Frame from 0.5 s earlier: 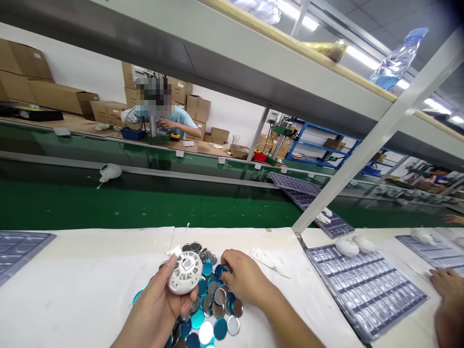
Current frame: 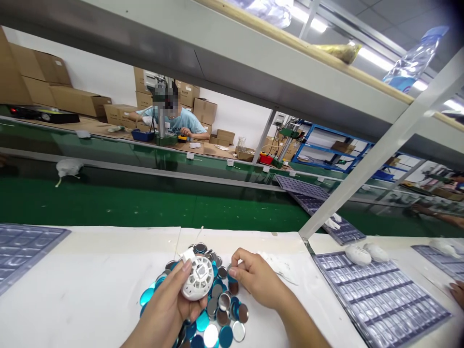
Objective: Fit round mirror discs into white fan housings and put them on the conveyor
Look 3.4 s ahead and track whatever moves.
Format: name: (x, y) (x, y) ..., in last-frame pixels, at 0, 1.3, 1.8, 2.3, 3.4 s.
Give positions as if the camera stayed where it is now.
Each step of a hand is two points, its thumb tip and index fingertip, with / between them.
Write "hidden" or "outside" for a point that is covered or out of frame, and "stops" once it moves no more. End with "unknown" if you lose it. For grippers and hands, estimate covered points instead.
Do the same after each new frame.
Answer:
white fan housing: (197, 277) (207, 308) (189, 252) (182, 227) (147, 184)
white fan housing: hidden (392, 275) (392, 275) (399, 269) (192, 277)
round blue mirror disc: (233, 272) (209, 321) hidden hidden hidden
right hand: (230, 268)/(234, 273) (209, 313)/(204, 271) (332, 250)/(338, 238) (394, 262)/(416, 266) (235, 257)/(231, 261)

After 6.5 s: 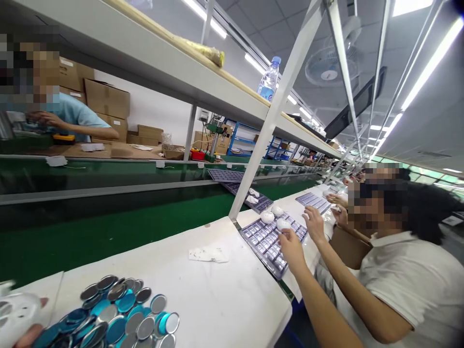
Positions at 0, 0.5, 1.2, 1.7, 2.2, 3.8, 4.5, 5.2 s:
white fan housing: (283, 225) (280, 217) outside outside outside outside stops
white fan housing: (268, 217) (268, 217) (268, 217) (268, 217) (268, 217) (265, 214) (96, 336) (113, 340)
round blue mirror disc: hidden hidden hidden (147, 299) outside hidden hidden hidden
round blue mirror disc: hidden hidden hidden hidden hidden hidden (159, 308) (125, 341)
right hand: (278, 230)/(280, 229) (279, 219)/(292, 216) (166, 313)/(143, 320) (144, 296)/(141, 296) (106, 343)/(99, 347) (256, 212)/(263, 207) (160, 311)/(158, 311) (123, 344)/(119, 346)

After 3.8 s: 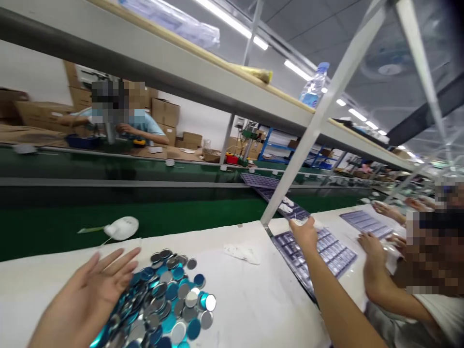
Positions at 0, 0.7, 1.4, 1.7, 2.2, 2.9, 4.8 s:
white fan housing: (299, 222) (160, 287) (167, 295) (167, 299) (163, 305) (150, 317) (35, 189)
white fan housing: hidden hidden (305, 246) (305, 246) (305, 246) (305, 246) (298, 234)
round blue mirror disc: hidden (199, 285) (180, 298) (180, 300) (176, 311) (170, 332) (110, 208)
right hand: (289, 220)/(297, 215) (199, 287)/(198, 287) (180, 299)/(176, 300) (181, 298)/(181, 299) (174, 304)/(172, 276) (178, 327)/(161, 288) (285, 232)/(301, 223)

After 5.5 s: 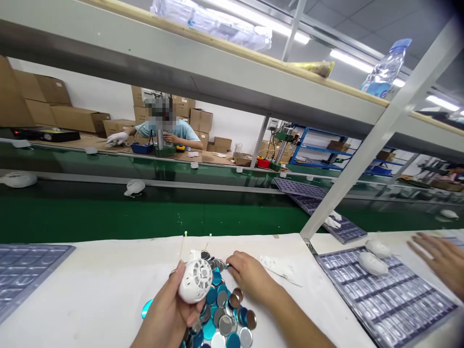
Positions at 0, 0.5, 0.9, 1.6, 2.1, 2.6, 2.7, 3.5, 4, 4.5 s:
white fan housing: (196, 280) (203, 282) (208, 286) hidden hidden hidden (169, 237) (136, 189) stops
white fan housing: (373, 263) (373, 263) (373, 263) (373, 263) (373, 263) (384, 252) (373, 253) (195, 278) (200, 283) (204, 287)
round blue mirror disc: hidden hidden hidden hidden hidden hidden hidden hidden (232, 284) (213, 292)
left hand: (188, 263)/(201, 270) (196, 269)/(206, 258) (200, 274)/(209, 266) unknown
right hand: (231, 269)/(227, 276) (220, 292)/(219, 292) (217, 294)/(214, 293) unknown

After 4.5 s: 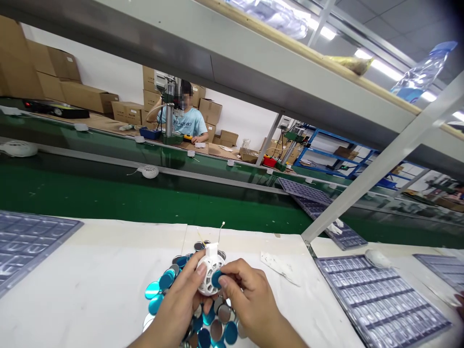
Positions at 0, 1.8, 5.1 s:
white fan housing: (210, 274) (185, 182) (185, 182)
white fan housing: (378, 258) (388, 249) (167, 221)
left hand: (208, 262)/(208, 250) (173, 225)/(176, 224) (155, 218)/(171, 217)
right hand: (222, 278)/(219, 280) (374, 237)/(407, 251) (372, 243)/(382, 245)

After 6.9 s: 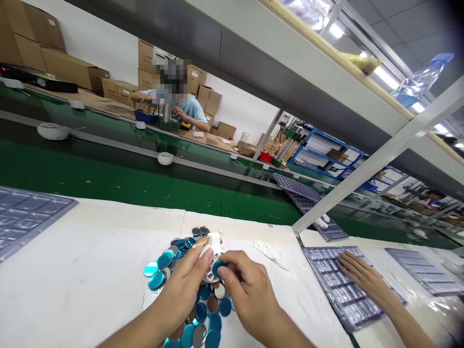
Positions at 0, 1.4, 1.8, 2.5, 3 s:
white fan housing: (210, 261) hidden (148, 186) stops
white fan housing: hidden hidden (236, 264) (211, 266) (212, 262)
round blue mirror disc: (219, 268) hidden (173, 186) hidden hidden
round blue mirror disc: hidden hidden hidden (241, 276) (266, 267)
right hand: (224, 269)/(217, 261) (354, 251)/(364, 253) (241, 276)/(261, 236) (246, 272)/(239, 282) (268, 267)/(265, 272)

